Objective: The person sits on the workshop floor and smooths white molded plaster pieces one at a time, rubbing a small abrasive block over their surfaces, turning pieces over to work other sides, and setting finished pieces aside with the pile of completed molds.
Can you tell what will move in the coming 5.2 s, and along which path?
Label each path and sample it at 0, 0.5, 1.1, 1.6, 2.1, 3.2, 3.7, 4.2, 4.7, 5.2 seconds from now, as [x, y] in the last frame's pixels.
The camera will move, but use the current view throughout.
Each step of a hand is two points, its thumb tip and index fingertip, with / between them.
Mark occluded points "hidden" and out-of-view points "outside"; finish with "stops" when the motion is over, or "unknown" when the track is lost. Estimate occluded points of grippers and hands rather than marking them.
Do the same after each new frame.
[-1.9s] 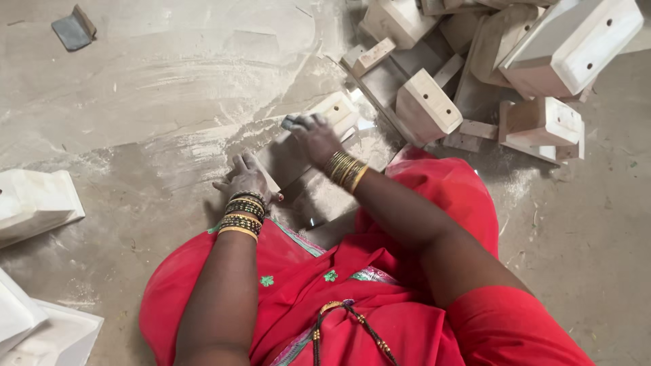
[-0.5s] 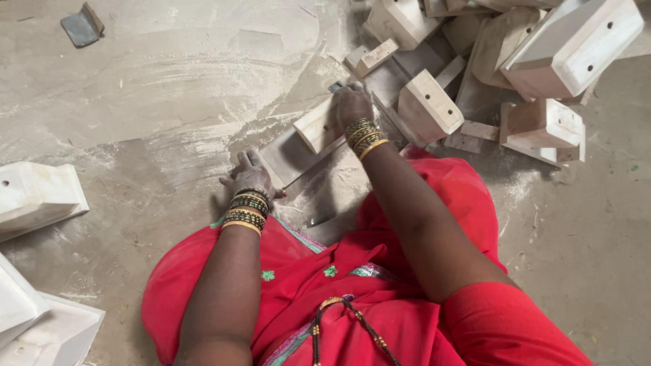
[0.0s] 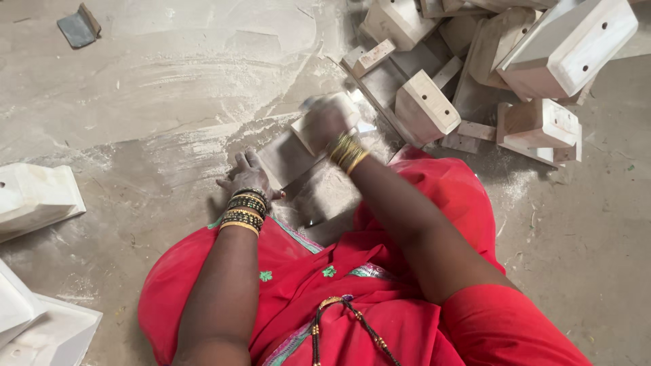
small gray abrasive block: [308, 105] [293, 123] [331, 101] [345, 96] [325, 109] [344, 101] [345, 111] [254, 141] [295, 182] [348, 116]
left hand: [283, 195]/[244, 147] [282, 196]/[244, 146] [280, 198]/[241, 146] [280, 198]/[241, 147] [279, 198]/[241, 149] [282, 192]/[243, 142] [267, 192]/[228, 141] [265, 189]/[249, 169] [264, 185]/[242, 156] [285, 192]/[247, 134]
right hand: [316, 125]/[318, 122] [307, 121]/[297, 120] [331, 121]/[328, 126] [344, 112]/[343, 122] [328, 127]/[322, 122] [342, 120]/[340, 120] [340, 125]/[345, 117] [260, 149]/[256, 146] [306, 186]/[300, 184] [354, 127]/[352, 119]

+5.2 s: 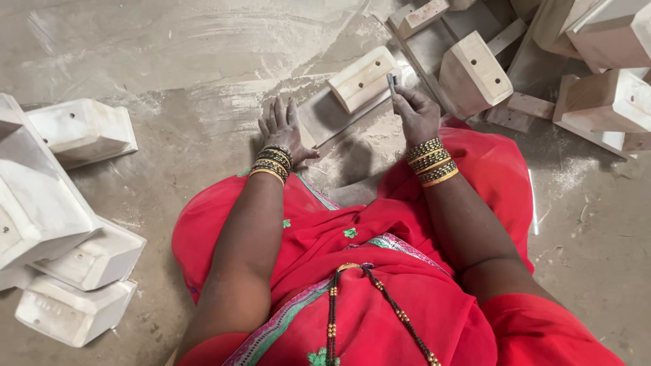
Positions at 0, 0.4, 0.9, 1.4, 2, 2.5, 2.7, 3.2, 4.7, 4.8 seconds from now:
small gray abrasive block: [392, 84] [400, 85] [404, 82] [394, 91] [542, 72] [462, 64] [454, 63] [356, 117] hidden hidden
white molded piece with base plate and two-hole block: [341, 102] [347, 92] [216, 74] [157, 111] [158, 122] stops
white molded piece with base plate and two-hole block: [453, 59] [453, 59] [453, 59] [453, 59] [453, 59] [453, 54] [445, 54] [330, 112] [347, 117] [349, 116]
left hand: [319, 158]/[287, 96] [326, 140]/[304, 92] [239, 110]/[181, 72] [178, 167]/[130, 162] [209, 116]/[188, 108] [294, 139]/[272, 122] [305, 139]/[284, 122] [313, 140]/[274, 89] [319, 166]/[287, 112] [322, 165]/[289, 115]
right hand: [396, 97]/[395, 88] [401, 93]/[401, 86] [406, 89]/[407, 82] [395, 100]/[394, 91] [522, 59]/[532, 59] [441, 84]/[480, 37] [435, 85]/[472, 38] [355, 129]/[346, 89] [374, 88]/[388, 68] [383, 79]/[401, 62]

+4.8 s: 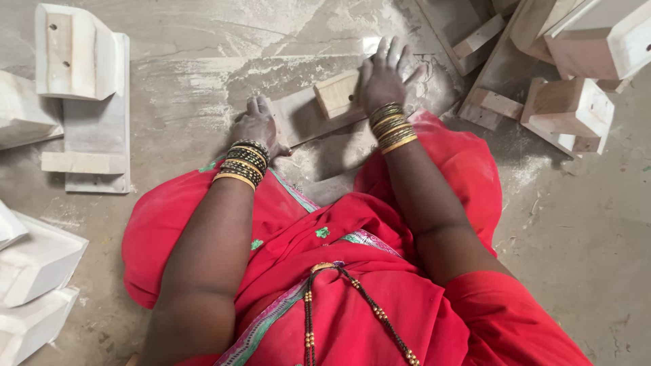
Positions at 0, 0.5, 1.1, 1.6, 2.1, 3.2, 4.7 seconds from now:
white molded piece with base plate and two-hole block: [321, 105] [324, 105] [323, 107] [327, 104] [325, 104] [327, 107] [308, 71]
left hand: [290, 155]/[253, 97] [293, 154]/[256, 95] [294, 155]/[256, 94] [293, 152]/[256, 92] [292, 152]/[256, 91] [294, 151]/[257, 90] [262, 103]/[234, 84]
right hand: [357, 65]/[375, 48] [352, 83]/[365, 64] [341, 87]/[346, 61] [365, 65]/[375, 47] [363, 62]/[375, 39] [325, 98]/[325, 78] [374, 57]/[376, 48]

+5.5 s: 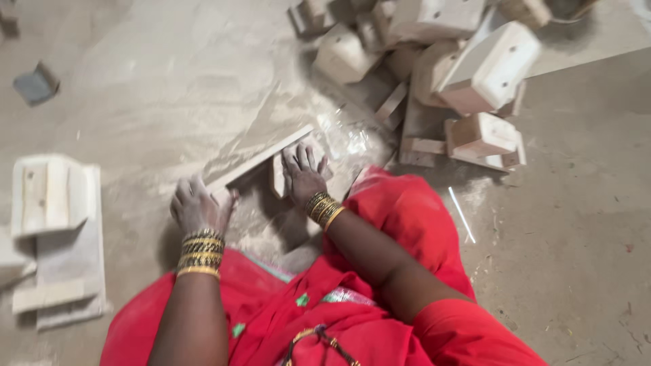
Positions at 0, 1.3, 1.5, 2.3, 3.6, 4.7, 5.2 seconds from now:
small gray abrasive block: hidden [311, 147] [279, 179] [298, 162] [296, 156] [297, 127] [305, 120]
left hand: [235, 192]/[200, 176] [247, 209]/[210, 181] [246, 210]/[210, 181] [248, 209]/[211, 178] [247, 211]/[212, 181] [240, 196]/[221, 177] [243, 203]/[220, 179]
right hand: [284, 165]/[281, 139] [303, 162]/[307, 156] [293, 174]/[294, 169] [307, 166]/[305, 169] [303, 163]/[304, 156] [289, 138]/[294, 129] [285, 146]/[285, 139]

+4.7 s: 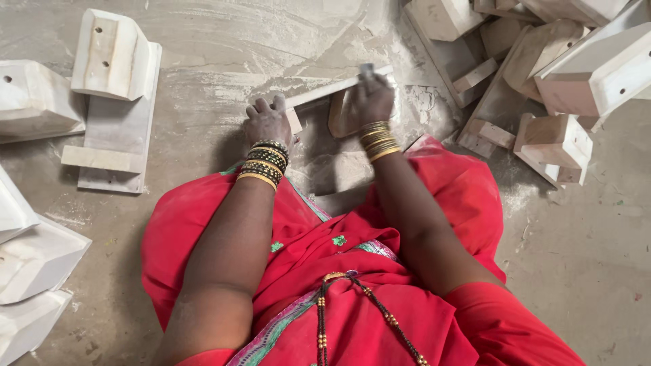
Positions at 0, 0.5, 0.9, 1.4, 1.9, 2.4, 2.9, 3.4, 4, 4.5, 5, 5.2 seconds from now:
small gray abrasive block: [366, 72] [375, 67] [334, 80] [292, 104] [293, 106] [327, 83] [353, 71] [384, 69] [382, 94] [380, 96] [345, 99] [366, 88]
left hand: [287, 125]/[275, 99] [290, 133]/[275, 101] [279, 124]/[272, 99] [278, 129]/[273, 96] [280, 128]/[271, 99] [281, 133]/[272, 102] [287, 141]/[271, 102] stops
right hand: [355, 81]/[362, 73] [345, 88]/[347, 82] [336, 105]/[331, 78] [311, 116]/[300, 99] [304, 119]/[294, 103] [327, 104]/[321, 79] [350, 101]/[354, 81] [387, 74]/[385, 78] [369, 105]/[370, 105] [370, 111]/[367, 116] [355, 106]/[351, 103] [357, 105]/[353, 103]

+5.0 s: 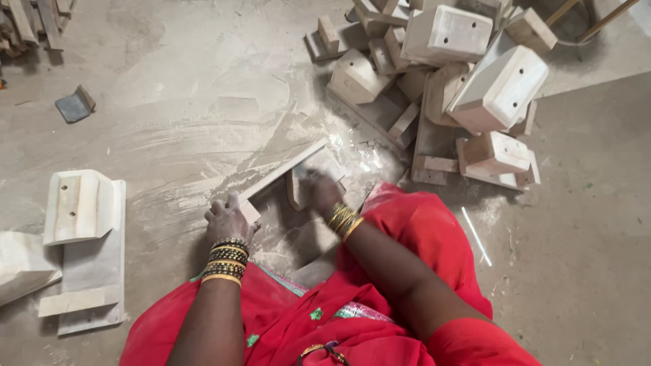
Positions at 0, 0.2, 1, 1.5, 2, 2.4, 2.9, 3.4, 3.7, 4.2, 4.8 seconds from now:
small gray abrasive block: [302, 173] [318, 159] [334, 159] [304, 183] [306, 179] [314, 166] [319, 162] [322, 159] [323, 176] [318, 163] [278, 185]
white molded piece with base plate and two-hole block: [290, 180] [289, 180] [291, 181] [289, 180] [289, 180] [289, 180] [287, 180] [284, 190] [282, 189] [282, 180] [275, 175]
left hand: [258, 227]/[232, 196] [259, 228]/[232, 195] [257, 230]/[228, 199] [256, 232]/[225, 200] [257, 231]/[228, 198] [257, 230]/[229, 196] [254, 231]/[225, 198] [247, 240]/[220, 206] [246, 239]/[218, 207] [243, 224]/[220, 188] [246, 231]/[212, 190]
right hand: [313, 176]/[309, 175] [315, 175]/[311, 174] [325, 174]/[326, 178] [313, 184]/[312, 190] [314, 183]/[315, 186] [316, 182]/[309, 181] [321, 183]/[321, 175] [324, 166]/[322, 161] [323, 182]/[322, 175] [311, 176]/[311, 170] [284, 189]/[275, 176]

